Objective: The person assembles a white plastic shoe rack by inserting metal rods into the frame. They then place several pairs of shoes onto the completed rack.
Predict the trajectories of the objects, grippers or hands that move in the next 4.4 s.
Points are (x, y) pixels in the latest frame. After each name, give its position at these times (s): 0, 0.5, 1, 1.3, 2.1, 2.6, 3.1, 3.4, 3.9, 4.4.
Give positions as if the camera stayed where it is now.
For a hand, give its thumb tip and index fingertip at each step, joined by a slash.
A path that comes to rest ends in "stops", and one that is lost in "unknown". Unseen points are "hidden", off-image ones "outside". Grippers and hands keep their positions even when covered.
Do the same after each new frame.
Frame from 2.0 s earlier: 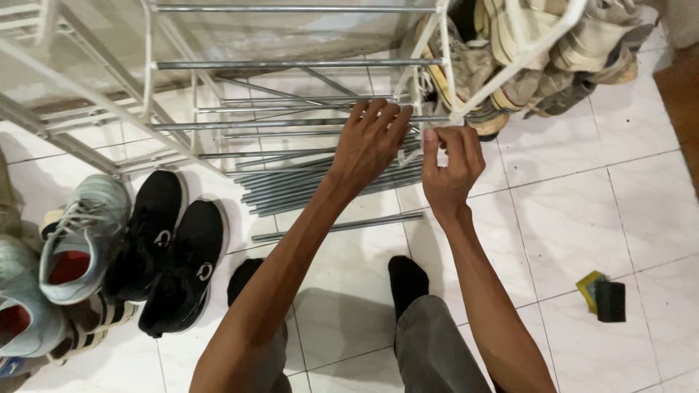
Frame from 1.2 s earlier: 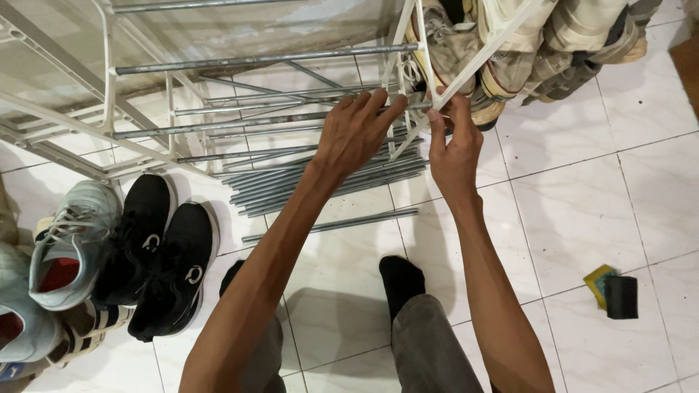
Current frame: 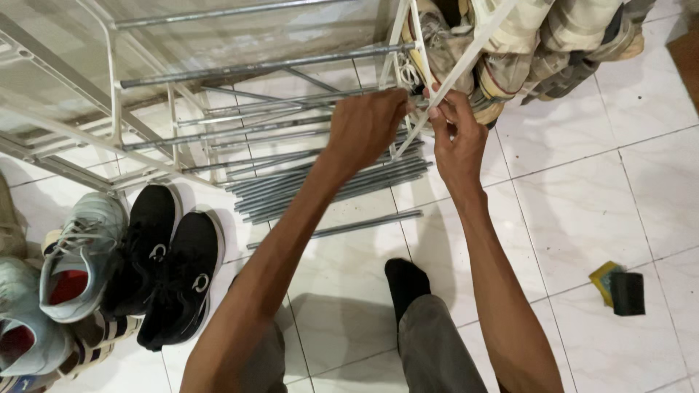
grey metal rod: (273, 124) (280, 127) (282, 127) (280, 132) (289, 139) (298, 152) stops
grey metal rod: (334, 229) (334, 229) (334, 229) (334, 229) (334, 229) (334, 229) (330, 239) (331, 239) (325, 227) (260, 197)
white plastic rack side frame: (424, 60) (432, 59) (435, 59) (431, 62) (435, 77) (431, 114) stops
left hand: (409, 106)/(397, 110) (406, 121)/(415, 106) (424, 111)/(414, 107) (416, 117)/(411, 109) (414, 126)/(418, 105) (324, 201)/(338, 192) (298, 243)/(301, 236) (295, 242)/(303, 238) (299, 228)/(303, 220) (262, 180)/(269, 165)
right hand: (433, 109)/(436, 89) (440, 111)/(443, 91) (440, 108)/(443, 89) (438, 113)/(440, 94) (430, 133)/(445, 113) (364, 216)/(364, 212) (345, 239)/(346, 236) (347, 236)/(346, 232) (336, 227)/(336, 218) (315, 181)/(311, 172)

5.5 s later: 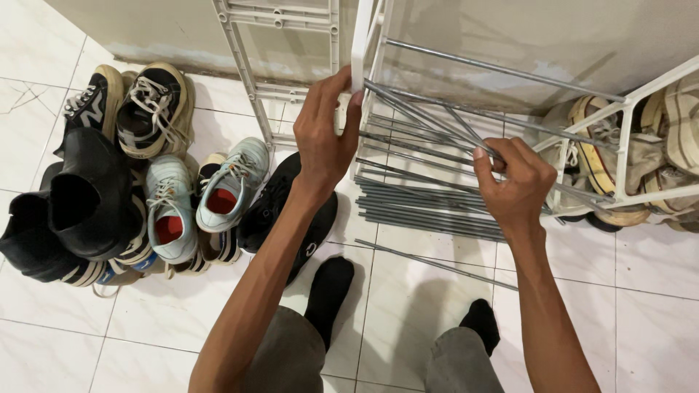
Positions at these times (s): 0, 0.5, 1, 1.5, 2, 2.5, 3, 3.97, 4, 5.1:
grey metal rod: (488, 151) (508, 141) (541, 123) (546, 129) (561, 135) (556, 145) (534, 157) (522, 156) (522, 158) (513, 150)
white plastic rack side frame: (366, 66) (368, 49) (372, 40) (367, 42) (370, 57) (373, 62) (363, 64) (365, 66) (365, 68) (362, 62)
left hand: (359, 92)/(351, 68) (361, 81)/(351, 56) (366, 83)/(357, 62) (362, 81)/(353, 66) (362, 95)/(358, 86) (364, 100)/(355, 104) (355, 105)/(349, 109) (353, 110)/(348, 110) (354, 110)/(347, 110) (352, 104)/(346, 106)
right hand: (479, 147)/(485, 145) (490, 139)/(494, 135) (503, 120)/(508, 113) (494, 120)/(500, 116) (496, 121)/(495, 114) (485, 130)/(485, 126) (470, 133)/(471, 150) (447, 143)/(454, 147) (447, 142)/(453, 148) (434, 131)/(438, 137)

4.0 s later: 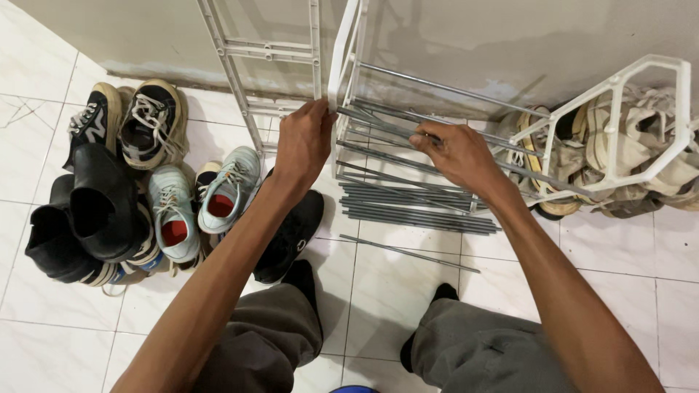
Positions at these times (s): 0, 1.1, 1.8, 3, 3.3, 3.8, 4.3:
grey metal rod: (464, 151) (459, 145) (464, 135) (447, 118) stops
white plastic rack side frame: (595, 136) (595, 136) (595, 136) (626, 119) stops
white plastic rack side frame: (341, 79) (338, 74) (334, 59) stops
left hand: (331, 113)/(326, 114) (330, 109)/(325, 110) (445, 135)/(442, 130) (571, 156)/(596, 144) (572, 153)/(597, 146) (577, 157)/(591, 150) (598, 167)/(596, 148)
right hand: (409, 140)/(418, 146) (400, 131)/(406, 137) (480, 145)/(489, 136) (626, 162)/(633, 148) stops

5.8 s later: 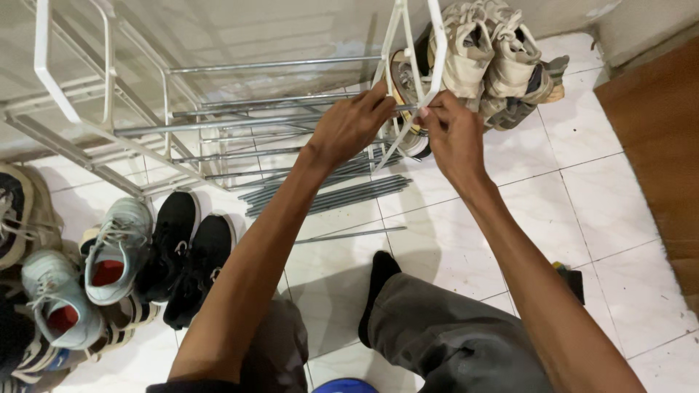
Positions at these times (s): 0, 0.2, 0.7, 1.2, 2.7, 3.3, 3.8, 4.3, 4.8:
white plastic rack side frame: (410, 68) (410, 64) (407, 71) (412, 71) (375, 148) stops
left hand: (392, 117)/(386, 107) (392, 115)/(385, 106) (396, 117)/(388, 108) (386, 121)/(390, 107) (364, 147)/(380, 129) (356, 205)/(356, 201) (346, 225)/(351, 218) stops
right hand: (423, 108)/(423, 110) (424, 114)/(424, 112) (416, 120)/(426, 116) (414, 119)/(419, 113) (402, 137)/(409, 135) (388, 204)/(394, 205) (381, 224)/(382, 209) (379, 226)/(378, 212) (382, 224)/(380, 220)

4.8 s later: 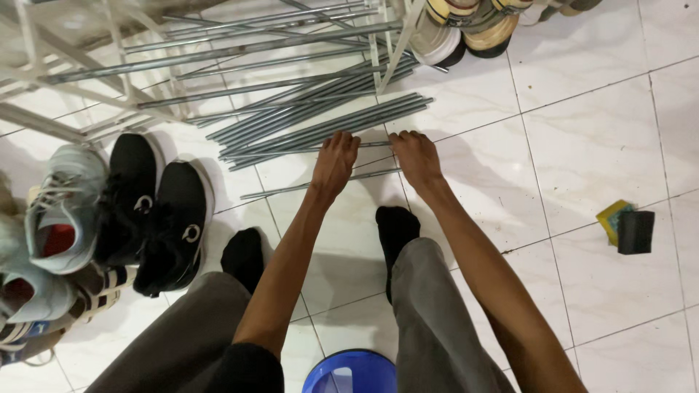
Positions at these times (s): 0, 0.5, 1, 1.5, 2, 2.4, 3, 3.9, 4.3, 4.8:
grey metal rod: (325, 150) (315, 155) (320, 160) (315, 153) (313, 150) (306, 149) (113, 103) outside outside hidden
left hand: (347, 154)/(354, 141) (337, 154)/(344, 143) (314, 171)/(322, 158) (311, 169)/(320, 154) (309, 166)/(318, 150) (305, 156)/(313, 140) (172, 81)/(163, 54) (16, 24)/outside (50, 87)/(47, 52) outside
right hand: (397, 149)/(395, 143) (392, 144)/(386, 140) (389, 141)/(383, 136) (379, 142)/(375, 137) (357, 149)/(355, 138) (326, 148)/(323, 141) (254, 87)/(236, 71) outside (148, 13)/outside outside

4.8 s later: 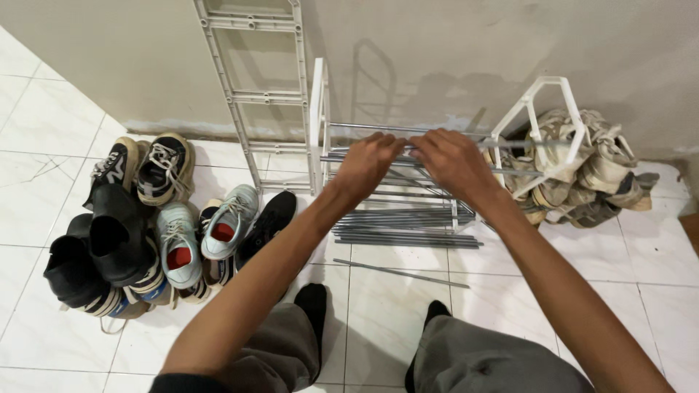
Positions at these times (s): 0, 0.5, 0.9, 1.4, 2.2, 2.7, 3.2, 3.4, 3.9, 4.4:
grey metal rod: (450, 145) (437, 138) (438, 137) (432, 133) (431, 123) (434, 137) (426, 136) (428, 136) (438, 129) (430, 129)
left hand: (386, 152)/(400, 141) (314, 105)/(308, 91) (317, 123)/(307, 109) (312, 122)/(315, 104) (317, 127)/(317, 114) (315, 129)/(316, 116) (316, 128)/(312, 122) stops
right hand: (415, 155)/(417, 143) (391, 131)/(392, 129) (381, 132)/(383, 130) (377, 127)/(377, 127) (341, 122)/(345, 124) (339, 125)/(345, 137) (331, 129)/(338, 128) (334, 130)/(338, 126) (331, 126)/(338, 125) (329, 129)/(336, 137)

